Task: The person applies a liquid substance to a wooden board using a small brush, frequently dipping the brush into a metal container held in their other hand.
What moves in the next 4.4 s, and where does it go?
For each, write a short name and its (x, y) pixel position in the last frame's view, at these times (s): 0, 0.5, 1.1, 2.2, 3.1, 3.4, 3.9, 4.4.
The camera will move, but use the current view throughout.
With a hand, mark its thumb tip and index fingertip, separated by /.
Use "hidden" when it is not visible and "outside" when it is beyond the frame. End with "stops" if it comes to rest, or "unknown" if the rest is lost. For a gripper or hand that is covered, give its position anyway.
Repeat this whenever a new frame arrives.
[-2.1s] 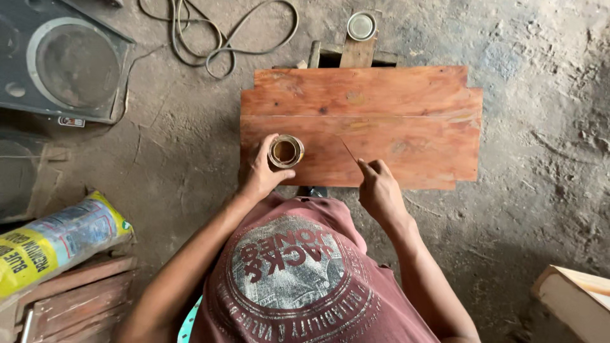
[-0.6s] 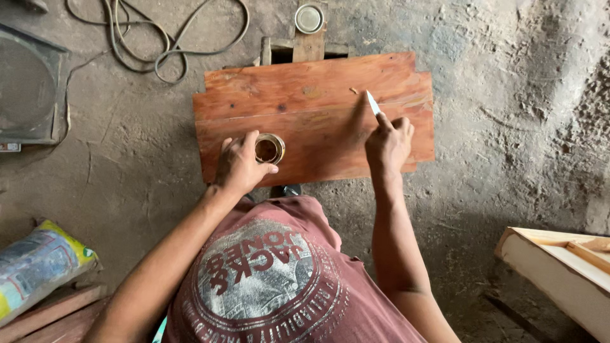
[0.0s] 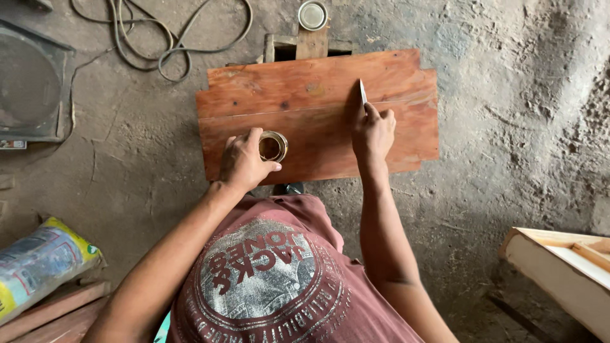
small open metal can with yellow label: (271, 148) (270, 148) (269, 151) (268, 153) (269, 155) (269, 153) (268, 152) (284, 153)
small knife-like applicator: (364, 97) (335, 98) (345, 93) (331, 93) (321, 99) (391, 83) (344, 121) (321, 159)
left hand: (279, 167)/(263, 136) (278, 168)/(261, 138) (277, 170)/(258, 142) (277, 171)/(257, 142) (277, 174)/(259, 144) (277, 171)/(257, 145) (279, 170)/(260, 136) (288, 165)/(278, 137)
right hand: (362, 116)/(361, 105) (345, 120)/(339, 105) (355, 107)/(351, 101) (347, 103)/(336, 95) (339, 106)/(342, 101) (396, 100)/(393, 87) (356, 140)/(349, 131) (342, 171)/(331, 159)

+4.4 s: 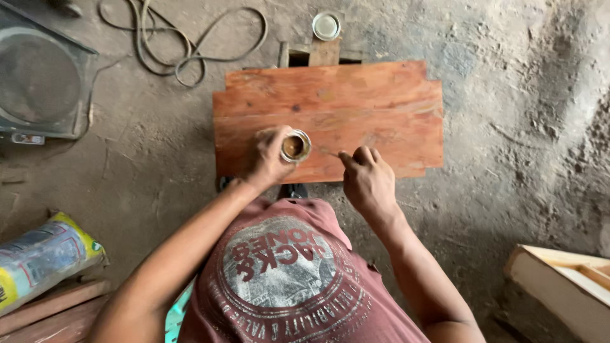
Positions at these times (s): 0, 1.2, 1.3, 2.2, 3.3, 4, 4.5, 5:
small knife-like applicator: (331, 152) (336, 102) (343, 103) (320, 104) (323, 102) (334, 86) (312, 94) (303, 101)
left hand: (297, 159)/(289, 130) (292, 157)/(277, 130) (292, 158)/(275, 129) (292, 159)/(272, 130) (291, 161)/(271, 127) stops
right hand: (350, 166)/(340, 153) (349, 116)/(342, 105) (348, 116)/(345, 108) (329, 125)/(322, 113) (331, 118)/(325, 112) (339, 107)/(331, 100) (316, 113)/(308, 104) (312, 114)/(304, 104)

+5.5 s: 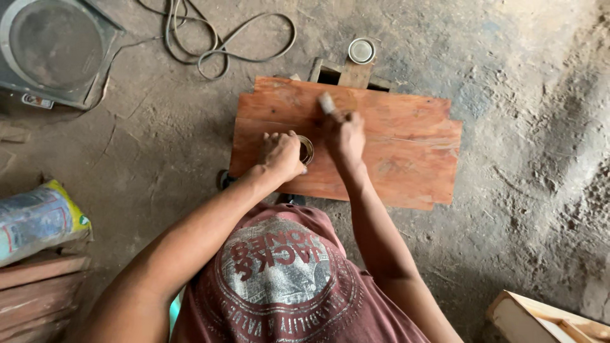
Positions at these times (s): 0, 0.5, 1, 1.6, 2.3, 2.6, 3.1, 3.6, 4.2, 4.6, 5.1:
small open metal can with yellow label: (304, 150) (303, 151) (303, 152) (304, 154) (303, 155) (302, 155) (300, 154) (300, 151) (299, 171) (305, 181) (277, 166)
small knife-like applicator: (330, 107) (411, 115) (442, 115) (435, 121) (440, 119) (431, 122) (422, 170) (375, 153) (371, 197) (319, 189) (362, 197)
left hand: (303, 170)/(290, 134) (304, 170)/(290, 138) (305, 171)/(291, 143) (305, 172)/(291, 145) (304, 172)/(290, 146) (303, 173)/(289, 146) (305, 169)/(295, 132) (304, 169)/(298, 132) (306, 192)/(298, 157) (292, 172)/(309, 158) (288, 185)/(274, 153)
right hand: (340, 118)/(342, 113) (414, 123)/(409, 115) (450, 131)/(445, 122) (439, 140)/(436, 128) (446, 134)/(442, 123) (437, 125)/(432, 118) (425, 184)/(424, 178) (386, 170)/(382, 165) (384, 210)/(374, 195) (334, 203)/(332, 193) (371, 209)/(365, 198)

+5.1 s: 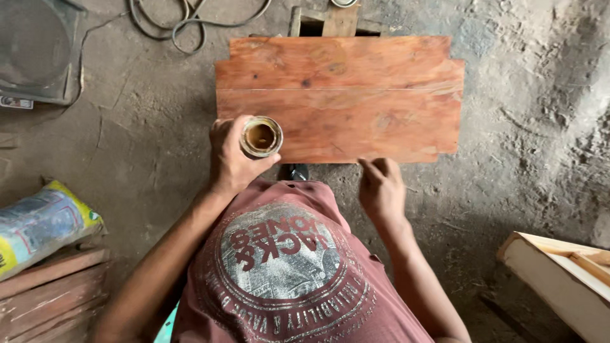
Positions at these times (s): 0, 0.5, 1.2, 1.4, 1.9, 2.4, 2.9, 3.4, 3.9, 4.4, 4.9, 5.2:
small open metal can with yellow label: (261, 137) (196, 149) (220, 162) (247, 153) (276, 128) (269, 127) (270, 129) (269, 128) (269, 125) (264, 123) stops
small knife-like applicator: (356, 160) (315, 138) (359, 179) (372, 171) (367, 153) (344, 157) (320, 155) (343, 155) (322, 153) (378, 141) (390, 126) (392, 128)
left hand: (276, 156)/(255, 123) (216, 163)/(187, 133) (230, 175)/(216, 140) (258, 166)/(241, 134) (288, 139)/(270, 114) (271, 147)/(263, 110) (273, 150)/(261, 119) (270, 148)/(259, 117) (271, 146)/(260, 115) (267, 143)/(253, 111) (266, 138)/(253, 108) (265, 141)/(251, 103)
right hand: (367, 171)/(360, 160) (330, 158)/(323, 145) (367, 195)/(368, 190) (380, 189)/(379, 181) (379, 173)/(373, 162) (347, 178)/(347, 167) (322, 173)/(321, 163) (336, 173)/(337, 166) (335, 171)/(333, 162) (385, 159)/(382, 147) (406, 138)/(399, 131) (406, 133)/(397, 130)

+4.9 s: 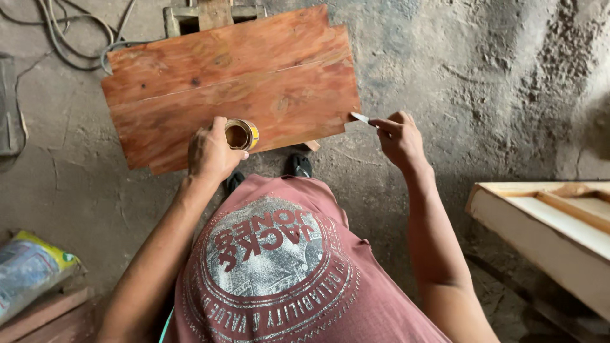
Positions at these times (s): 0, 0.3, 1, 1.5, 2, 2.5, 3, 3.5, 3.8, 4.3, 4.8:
small open metal can with yellow label: (240, 135) (239, 137) (225, 140) (221, 147) (123, 155) (89, 149) (74, 139) (74, 132) (70, 130) (66, 131) (93, 142)
small knife-like applicator: (363, 119) (366, 121) (332, 123) (221, 147) (266, 126) (260, 109) (254, 114) (275, 132) (183, 144) (246, 147) (265, 128)
left hand: (246, 153)/(227, 126) (246, 156)/(224, 122) (241, 157)/(211, 129) (224, 154)/(208, 129) (143, 171)/(100, 136) (110, 166)/(74, 130) (96, 157)/(59, 120) (93, 153)/(64, 113) (87, 151)/(58, 111) (82, 152)/(56, 111) (112, 159)/(79, 126)
right hand: (380, 128)/(373, 123) (380, 123)/(371, 121) (347, 133)/(342, 126) (235, 156)/(229, 147) (280, 139)/(277, 135) (273, 132)/(265, 117) (260, 140)/(257, 125) (277, 152)/(277, 141) (194, 163)/(192, 154) (250, 155)/(248, 154) (271, 138)/(269, 130)

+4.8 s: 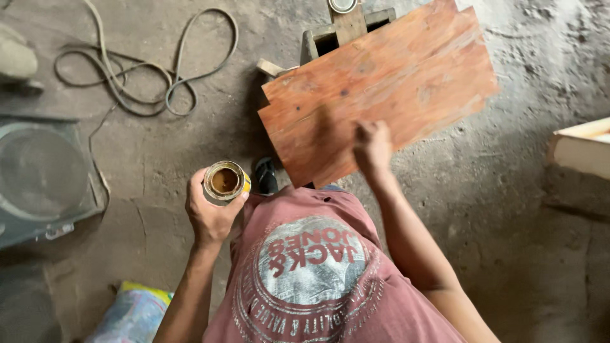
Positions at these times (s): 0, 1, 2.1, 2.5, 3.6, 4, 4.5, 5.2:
small open metal can with yellow label: (226, 181) (266, 181) (260, 175) (258, 175) (251, 180) (255, 181) (255, 180) (243, 166)
small knife-like applicator: (351, 122) (332, 109) (323, 118) (334, 101) (305, 96) (290, 116) (284, 118) (273, 158)
left hand: (244, 191)/(211, 170) (286, 188)/(248, 170) (281, 181)/(242, 165) (280, 181)/(240, 163) (272, 185)/(236, 171) (274, 186)/(241, 171) (275, 185)/(241, 171) (257, 175)/(230, 151)
right hand: (360, 130)/(355, 122) (355, 121)/(348, 108) (343, 122)/(335, 113) (346, 109)/(336, 107) (317, 108)/(310, 106) (312, 115)/(297, 109) (303, 129)/(291, 121) (297, 165)/(282, 155)

